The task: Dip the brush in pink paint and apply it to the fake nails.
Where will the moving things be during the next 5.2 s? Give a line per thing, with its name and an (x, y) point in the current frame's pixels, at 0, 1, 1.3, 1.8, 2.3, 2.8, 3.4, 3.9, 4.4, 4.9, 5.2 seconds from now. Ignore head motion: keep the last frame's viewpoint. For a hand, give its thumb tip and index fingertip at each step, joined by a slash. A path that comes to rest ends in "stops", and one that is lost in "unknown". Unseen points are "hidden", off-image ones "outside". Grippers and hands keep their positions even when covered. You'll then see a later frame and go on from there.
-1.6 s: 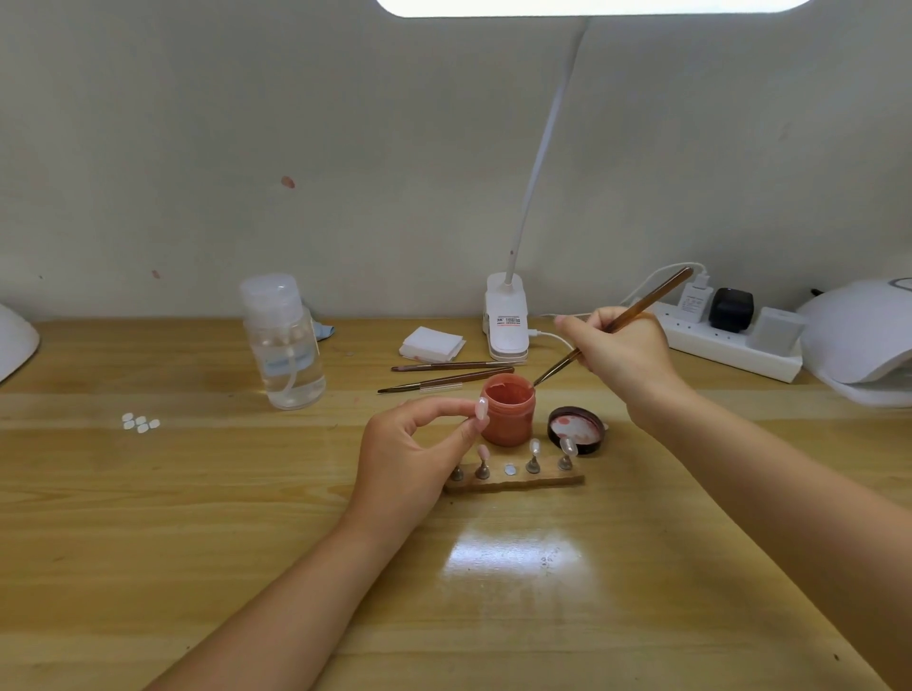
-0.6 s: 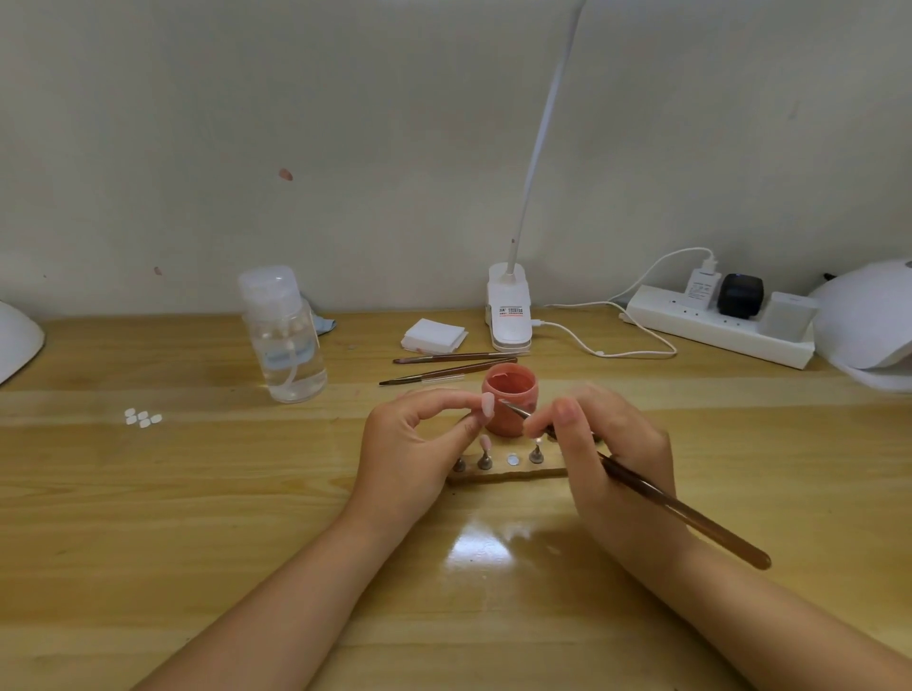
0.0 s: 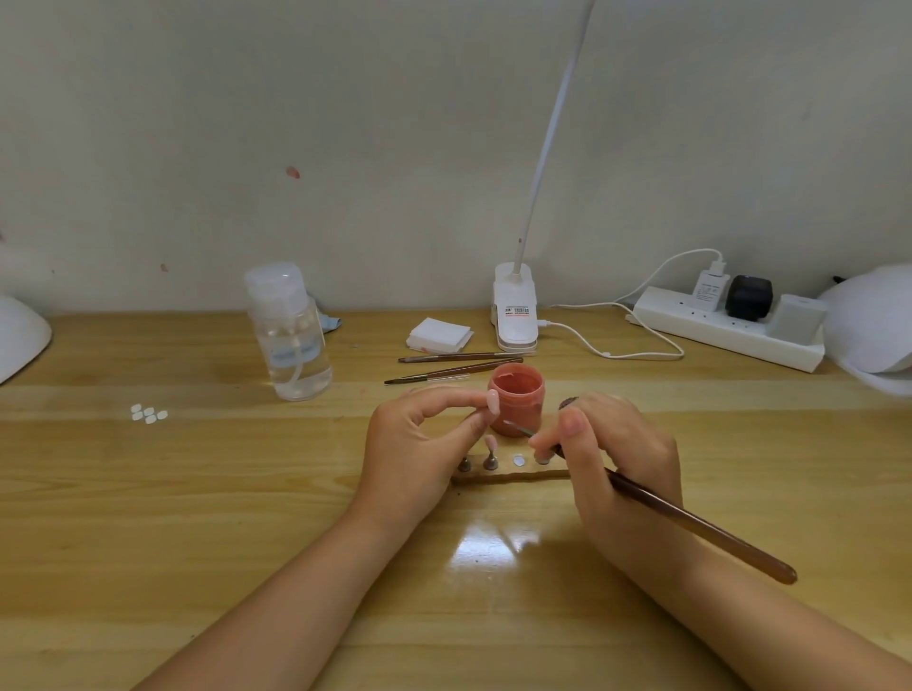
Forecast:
brown nail art brush: (646, 496) (629, 483) (657, 495) (622, 489) (608, 483) (610, 482) (640, 490) (617, 482) (623, 472) (645, 480) (613, 485)
right hand: (574, 398)/(532, 439) (558, 392)/(526, 422) (571, 397)/(537, 449) (543, 402)/(520, 428) (539, 398)/(513, 414) (544, 397)/(515, 422) (570, 395)/(534, 431) (552, 395)/(518, 420) (564, 387)/(519, 416) (589, 388)/(543, 418) (547, 395)/(518, 420)

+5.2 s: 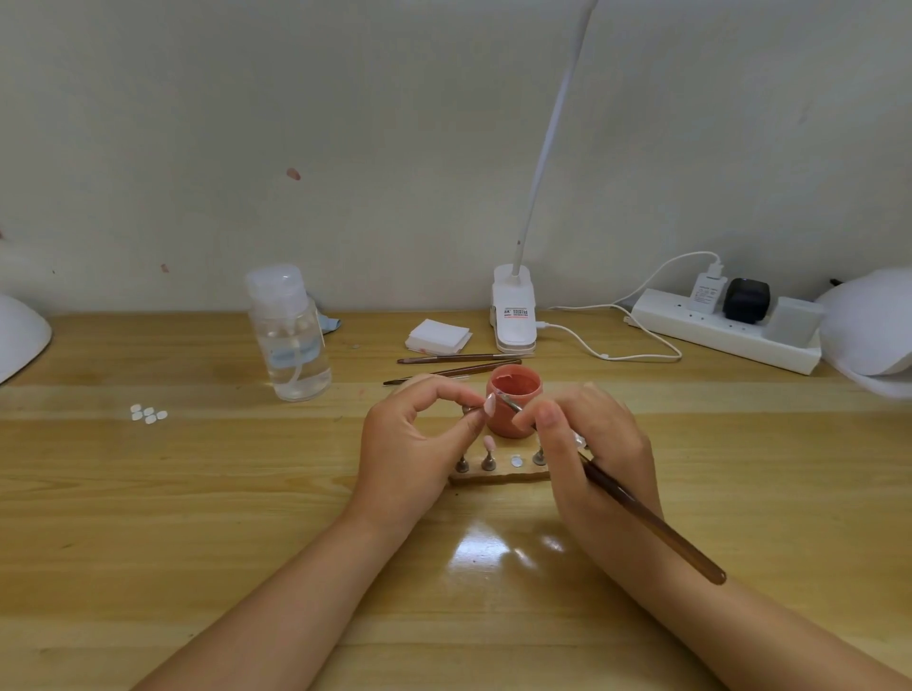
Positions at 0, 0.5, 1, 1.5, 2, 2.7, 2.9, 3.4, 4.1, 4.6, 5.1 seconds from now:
brown nail art brush: (610, 486) (609, 485) (636, 496) (643, 502) (690, 440) (690, 435) (689, 435) (685, 438) stops
fake nail on metal peg: (486, 406) (487, 409) (488, 409) (487, 407) (487, 407) (522, 441) (525, 446) (517, 447) (497, 445) stops
left hand: (497, 409)/(492, 404) (493, 413)/(490, 406) (494, 413)/(490, 407) (494, 410)/(488, 405) (506, 409)/(504, 406) (531, 449)/(523, 417) (539, 454)/(524, 424) (548, 466)/(529, 418) (538, 462)/(535, 415) (535, 451)/(552, 414) (534, 454)/(554, 410)
right hand: (545, 397)/(516, 421) (547, 397)/(514, 431) (550, 397)/(518, 446) (556, 407)/(520, 455) (651, 363)/(598, 391) (649, 359)/(600, 389) (649, 359)/(600, 387) (640, 361)/(594, 391) (640, 360)/(594, 389) (633, 362)/(588, 392) (631, 361)/(588, 392)

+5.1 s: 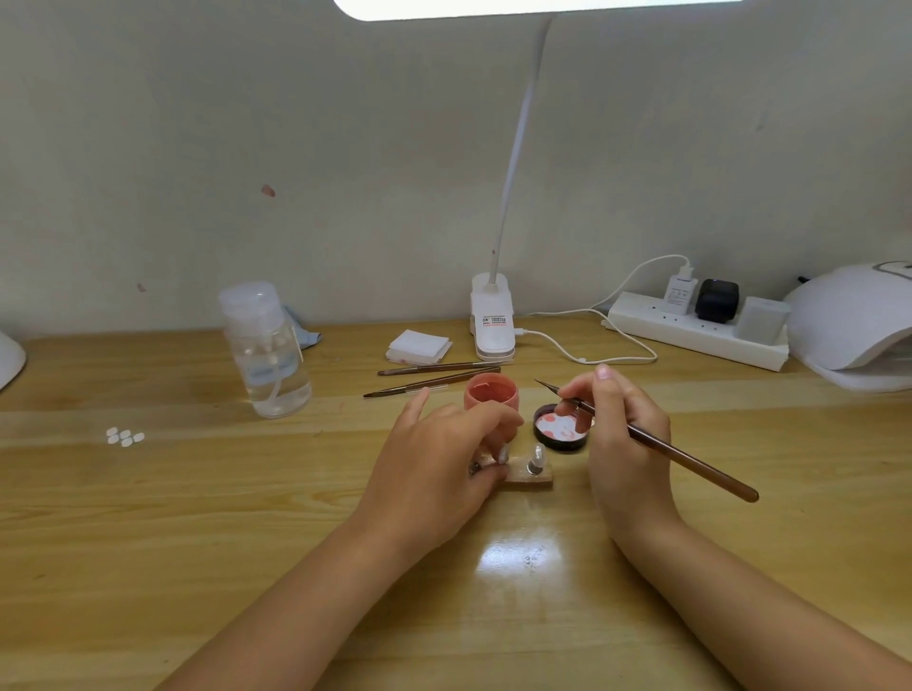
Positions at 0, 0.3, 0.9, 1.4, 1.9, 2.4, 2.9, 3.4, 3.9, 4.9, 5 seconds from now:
brown nail art brush: (647, 439) (646, 439) (644, 436) (630, 354) (529, 333) (515, 337) (575, 320) (585, 323) (612, 325) (572, 484) (570, 484)
fake nail on metal peg: (503, 456) (506, 460) (452, 414) (441, 406) (435, 406) (431, 408) (435, 408) (440, 409) (442, 410) (450, 418) (450, 417)
left hand: (510, 461)/(528, 417) (504, 457)/(530, 427) (468, 415)/(472, 399) (459, 417)/(466, 404) (462, 417)/(467, 404) (462, 415)/(467, 404) (463, 419)/(468, 409) (458, 416)/(467, 408) (458, 420)/(467, 412) (460, 421)/(470, 402) (459, 421)/(469, 402)
right hand: (599, 366)/(559, 398) (601, 365)/(560, 399) (589, 366)/(552, 391) (553, 316)/(580, 365) (480, 334)/(507, 356) (480, 344)/(495, 365) (534, 321)/(554, 335) (546, 325)/(563, 339) (568, 297)/(576, 333) (517, 403)/(485, 425) (513, 405)/(486, 426)

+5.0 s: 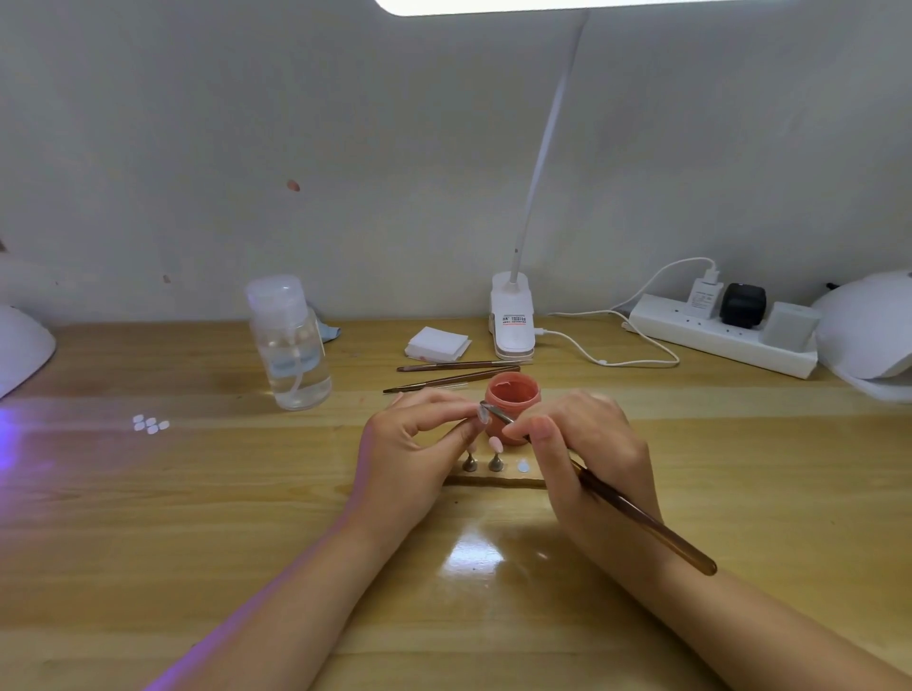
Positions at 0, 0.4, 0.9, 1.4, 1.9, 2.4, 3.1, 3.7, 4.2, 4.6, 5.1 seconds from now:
brown nail art brush: (598, 486) (594, 487) (617, 502) (623, 499) (626, 502) (631, 502) (589, 484) (605, 486) (621, 486) (609, 499) (617, 504)
right hand: (543, 404)/(511, 425) (538, 407)/(507, 429) (555, 412)/(519, 448) (561, 408)/(516, 449) (559, 410)/(519, 451) (568, 404)/(525, 450) (533, 402)/(506, 424) (550, 397)/(515, 432) (570, 401)/(524, 431) (553, 407)/(511, 444) (553, 409)/(516, 452)

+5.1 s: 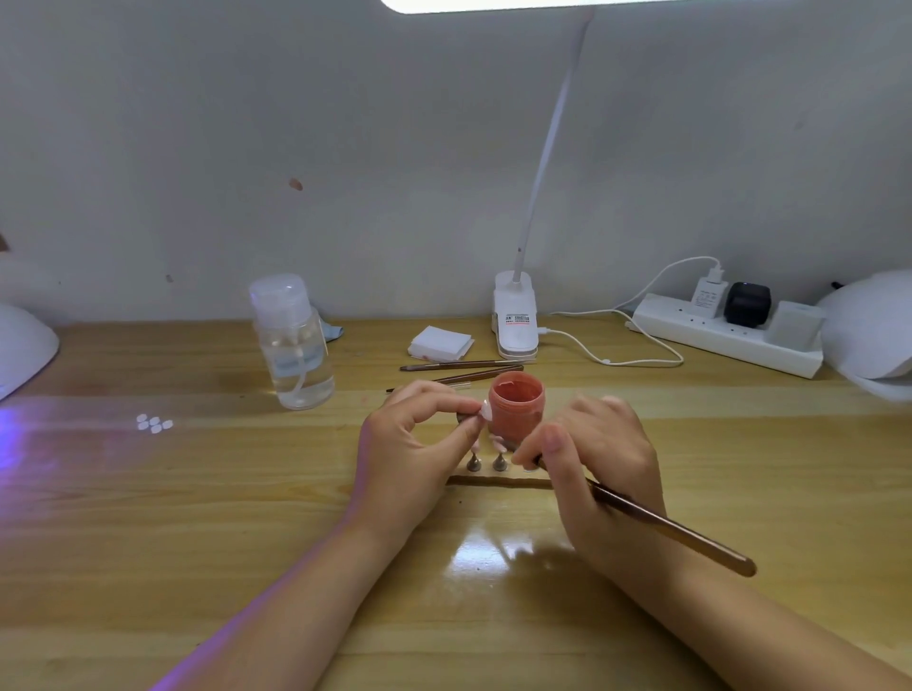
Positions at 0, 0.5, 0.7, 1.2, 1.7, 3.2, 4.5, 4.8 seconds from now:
brown nail art brush: (623, 504) (621, 505) (597, 493) (598, 494) (597, 485) (636, 483) (606, 477) (630, 483)
right hand: (558, 409)/(521, 452) (558, 409)/(521, 452) (544, 404)/(511, 432) (543, 405)/(511, 432) (546, 400)/(510, 428) (582, 396)/(534, 428) (552, 397)/(514, 425) (573, 397)/(527, 433)

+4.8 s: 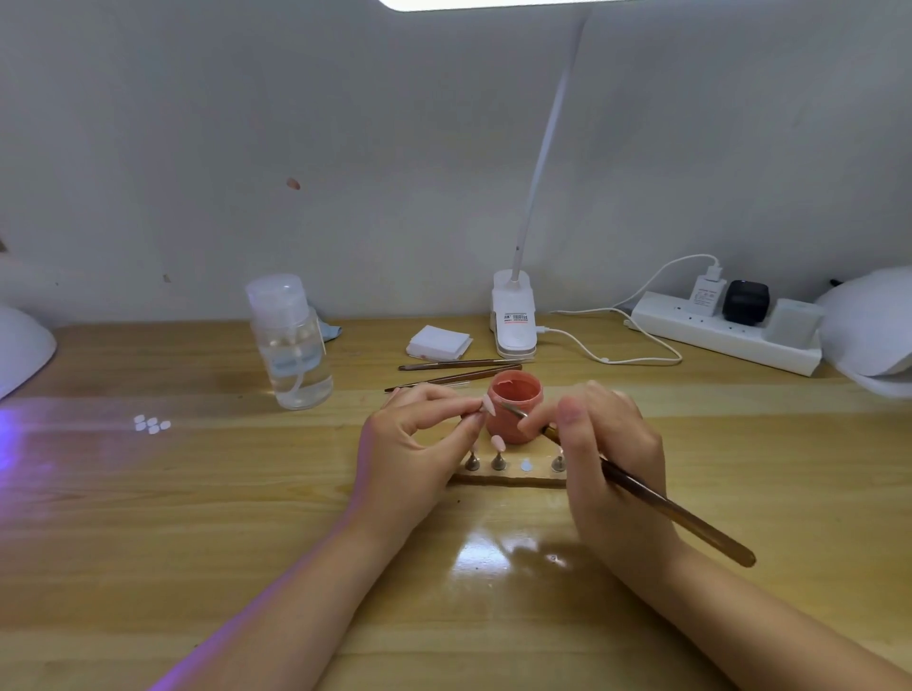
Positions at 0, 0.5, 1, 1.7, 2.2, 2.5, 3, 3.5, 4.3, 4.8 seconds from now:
brown nail art brush: (628, 482) (617, 478) (618, 472) (679, 443) (696, 422) (693, 426) (685, 433) (682, 431) (682, 429) (678, 421)
fake nail on metal peg: (486, 406) (485, 408) (482, 407) (486, 406) (533, 430) (539, 442) (537, 448) stops
fake nail on metal peg: (559, 460) (559, 460) (559, 460) (559, 460) (559, 460) (559, 460) (559, 460) (559, 460) (569, 460) (461, 402)
left hand: (484, 414)/(492, 393) (484, 416)/(495, 399) (484, 416)/(492, 400) (497, 406)/(501, 404) (541, 432)/(539, 429) (540, 444)/(531, 427) (543, 452)/(526, 423) (577, 473)/(569, 395) (582, 446)/(582, 442) (481, 405)/(484, 399)
right hand: (571, 396)/(526, 432) (563, 393)/(519, 430) (570, 383)/(522, 421) (649, 350)/(591, 389) (676, 349)/(618, 388) (666, 350)/(613, 390) (651, 357)/(601, 391) (652, 355)/(603, 391) (650, 356)/(602, 392) (636, 347)/(614, 370)

